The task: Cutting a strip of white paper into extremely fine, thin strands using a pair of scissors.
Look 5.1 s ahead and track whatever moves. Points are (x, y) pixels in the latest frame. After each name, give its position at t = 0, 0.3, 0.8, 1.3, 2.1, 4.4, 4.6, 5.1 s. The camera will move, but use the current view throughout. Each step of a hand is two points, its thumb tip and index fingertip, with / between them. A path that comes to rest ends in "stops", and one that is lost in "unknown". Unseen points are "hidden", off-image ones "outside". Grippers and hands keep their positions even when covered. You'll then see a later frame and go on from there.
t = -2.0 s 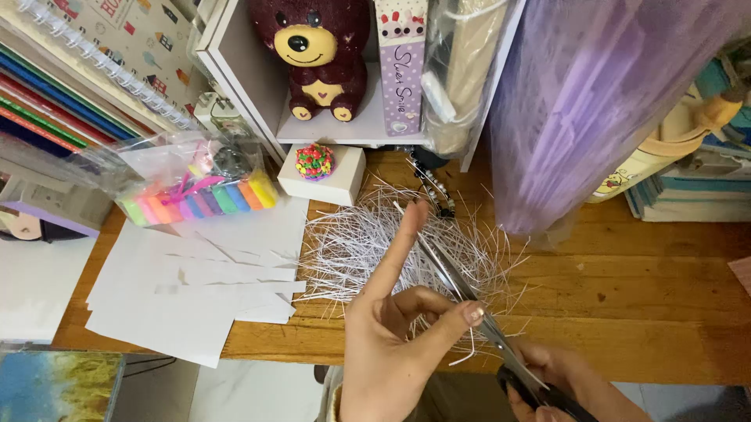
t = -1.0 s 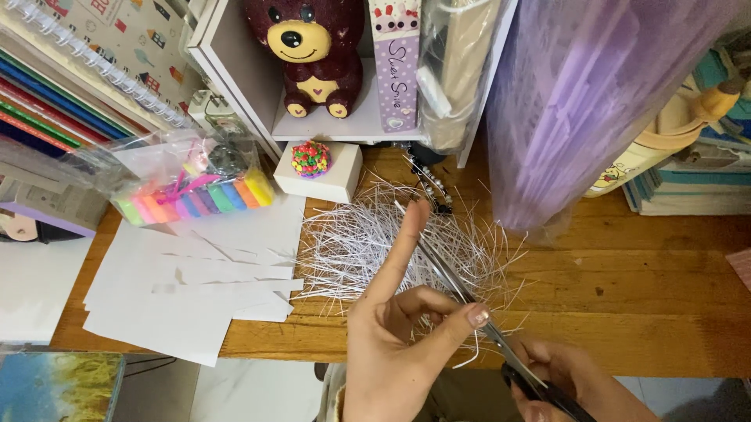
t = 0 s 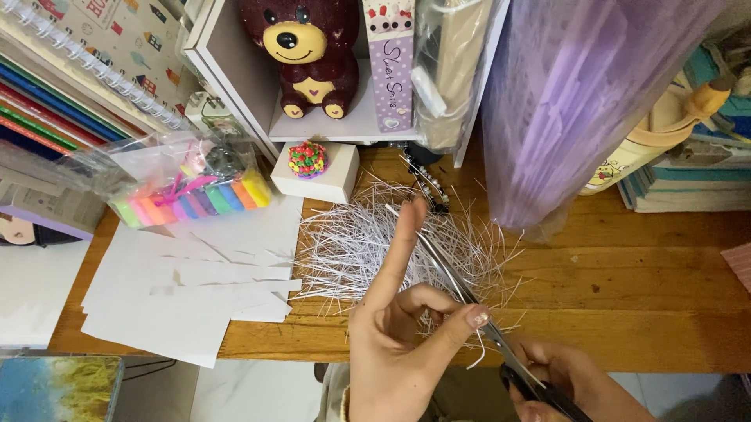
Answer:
black-handled scissors: (494, 334) (494, 335) (493, 336) (495, 337) (494, 335) (513, 276) (539, 262) (558, 253)
left hand: (486, 313)/(405, 206) (485, 313)/(405, 207) (486, 313)/(405, 207) (489, 319)/(408, 207) (489, 317)/(367, 204) outside/(307, 420) (248, 365)/(247, 355) (177, 305)/(194, 271)
right hand: (510, 409)/(502, 383) (507, 409)/(510, 387) (507, 408)/(510, 388) (509, 404)/(497, 379) (505, 396)/(494, 380) (505, 324)/(508, 303) (525, 310)/(529, 293) (539, 303)/(542, 298)

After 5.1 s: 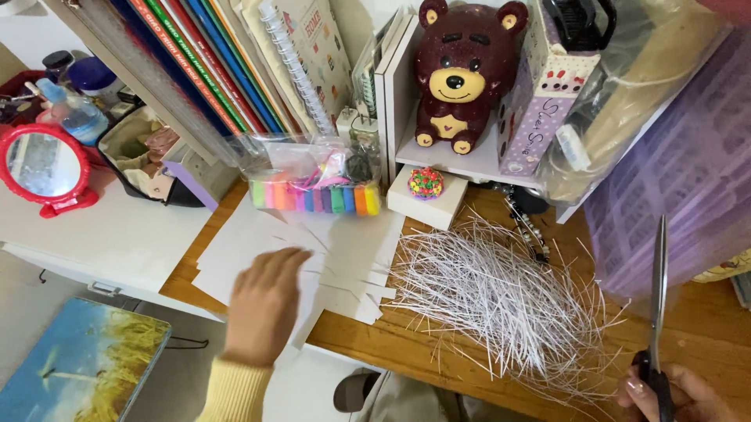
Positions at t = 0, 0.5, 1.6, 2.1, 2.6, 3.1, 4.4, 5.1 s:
black-handled scissors: (655, 332) (655, 352) (638, 352) (631, 341) (617, 295) (649, 252) (565, 345) (542, 367)
long white paper strip: (332, 259) (333, 259) (321, 261) (334, 254) (449, 258) (500, 241) (491, 257) (512, 251)
left hand: (289, 278)/(309, 253) (315, 267)/(334, 269) (319, 264)/(336, 264) (334, 256)/(338, 246) (446, 296)/(461, 276) (531, 292)/(522, 265) (514, 294)/(492, 261) (525, 300)/(510, 254)
right hand: (626, 380)/(629, 376) (630, 409)/(635, 396) (619, 417)/(629, 402) (608, 402)/(616, 394) (582, 361)/(567, 339) (545, 318)/(579, 287) (591, 401)/(540, 389) (569, 403)/(528, 405)

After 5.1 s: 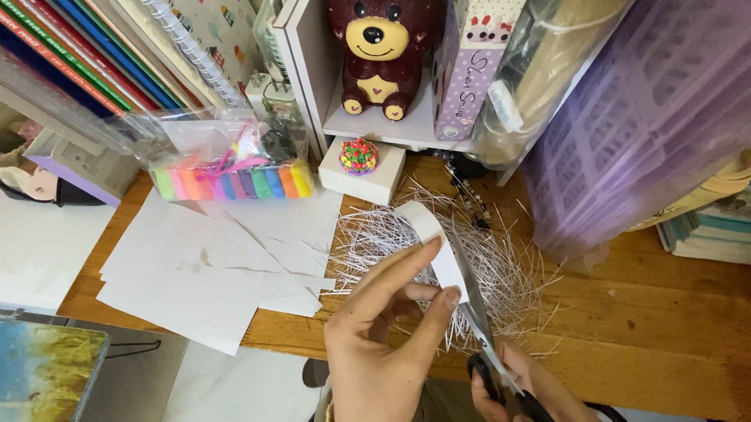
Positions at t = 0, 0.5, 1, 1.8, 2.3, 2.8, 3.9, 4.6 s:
black-handled scissors: (485, 340) (488, 339) (490, 343) (486, 338) (485, 342) (476, 342) (479, 360) (482, 362)
long white paper strip: (437, 240) (439, 241) (439, 241) (434, 236) (430, 235) (426, 252) (431, 267) (441, 268)
left hand: (453, 294)/(435, 245) (454, 299)/(436, 244) (456, 299)/(437, 245) (458, 303)/(427, 233) (457, 302)/(415, 228) (437, 285)/(416, 234) (458, 317)/(414, 235) (463, 313)/(421, 233)
right hand: (509, 375)/(474, 378) (509, 398)/(473, 382) (492, 347)/(479, 386) (497, 403)/(484, 386) (492, 406)/(492, 401) (479, 408)/(489, 398) (494, 364)/(474, 391) (478, 411)/(491, 402)

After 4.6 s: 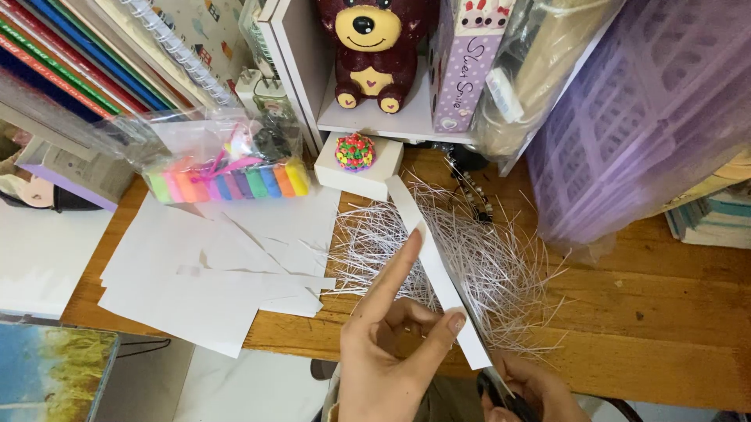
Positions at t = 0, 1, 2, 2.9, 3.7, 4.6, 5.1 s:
black-handled scissors: (485, 358) (486, 358) (489, 352) (494, 328) (498, 326) (495, 309) (487, 304)
long white paper strip: (437, 270) (438, 267) (448, 272) (467, 285) (477, 287) (470, 271) (420, 266)
left hand: (461, 315)/(415, 233) (454, 294)/(416, 226) (472, 313)/(426, 231) (476, 301)/(440, 233) (487, 317)/(449, 243) (483, 314)/(454, 241) (432, 284)/(396, 223)
right hand: (482, 407)/(495, 397) (486, 409)/(486, 395) (485, 400)/(488, 393) (493, 389)/(468, 353) (500, 380)/(487, 377) (485, 356)/(466, 346) (482, 358)/(482, 340)

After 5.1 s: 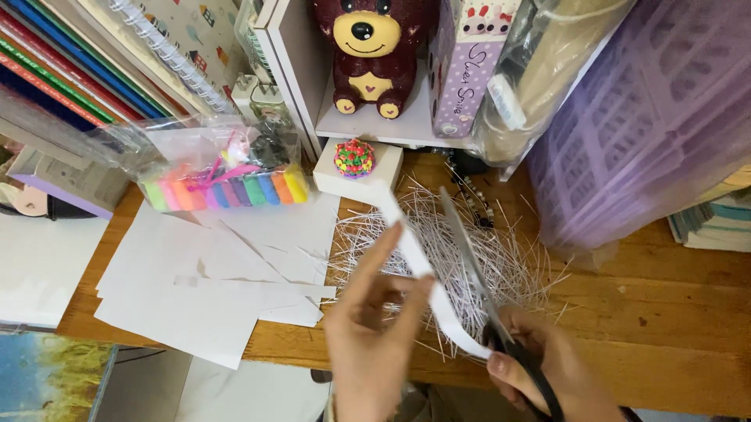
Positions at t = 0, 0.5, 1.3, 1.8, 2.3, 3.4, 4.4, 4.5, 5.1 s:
black-handled scissors: (490, 307) (559, 291) (538, 233) (527, 241) (517, 353) (500, 359) (491, 353) (488, 356) (503, 359)
long white paper strip: (424, 272) (370, 255) (400, 297) (449, 312) (421, 286) (446, 272) (441, 283) (439, 287) (460, 288)
left hand: (436, 290)/(399, 228) (412, 303)/(351, 227) (448, 343)/(435, 313) (453, 333)/(451, 321) (439, 313)/(400, 270) (469, 318)/(431, 265) (450, 312)/(423, 265) (442, 301)/(420, 263) (478, 319)/(435, 255)
right hand: (485, 362)/(485, 343) (528, 366)/(539, 332) (471, 325)/(494, 295) (493, 323)/(495, 302) outside/(493, 401) (513, 402)/outside outside outside outside/(506, 419)

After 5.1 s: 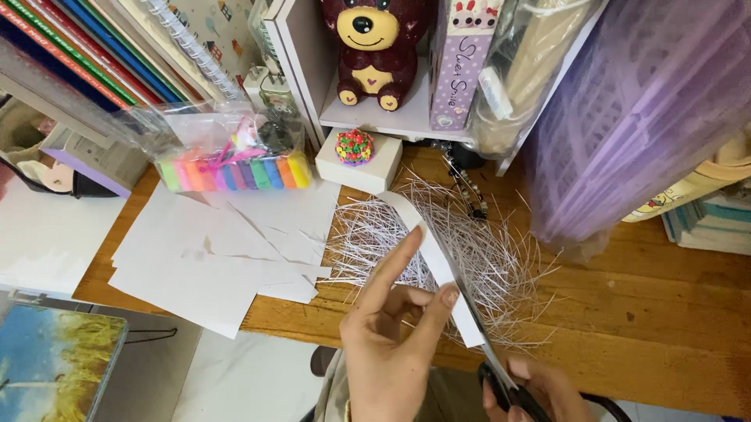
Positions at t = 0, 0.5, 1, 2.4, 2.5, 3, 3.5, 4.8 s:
left hand: (453, 292)/(416, 233) (453, 296)/(413, 232) (455, 299)/(413, 233) (461, 303)/(420, 236) (462, 302)/(420, 235) (460, 300)/(418, 235) (457, 300)/(416, 236) (465, 298)/(430, 240)
right hand: (505, 404)/(487, 403) (492, 401)/(489, 404) (488, 405)/(495, 405) (512, 358)/(488, 394) (507, 384)/(488, 377) (488, 400)/(488, 404) (488, 402)/(497, 406) (492, 393)/(485, 394)

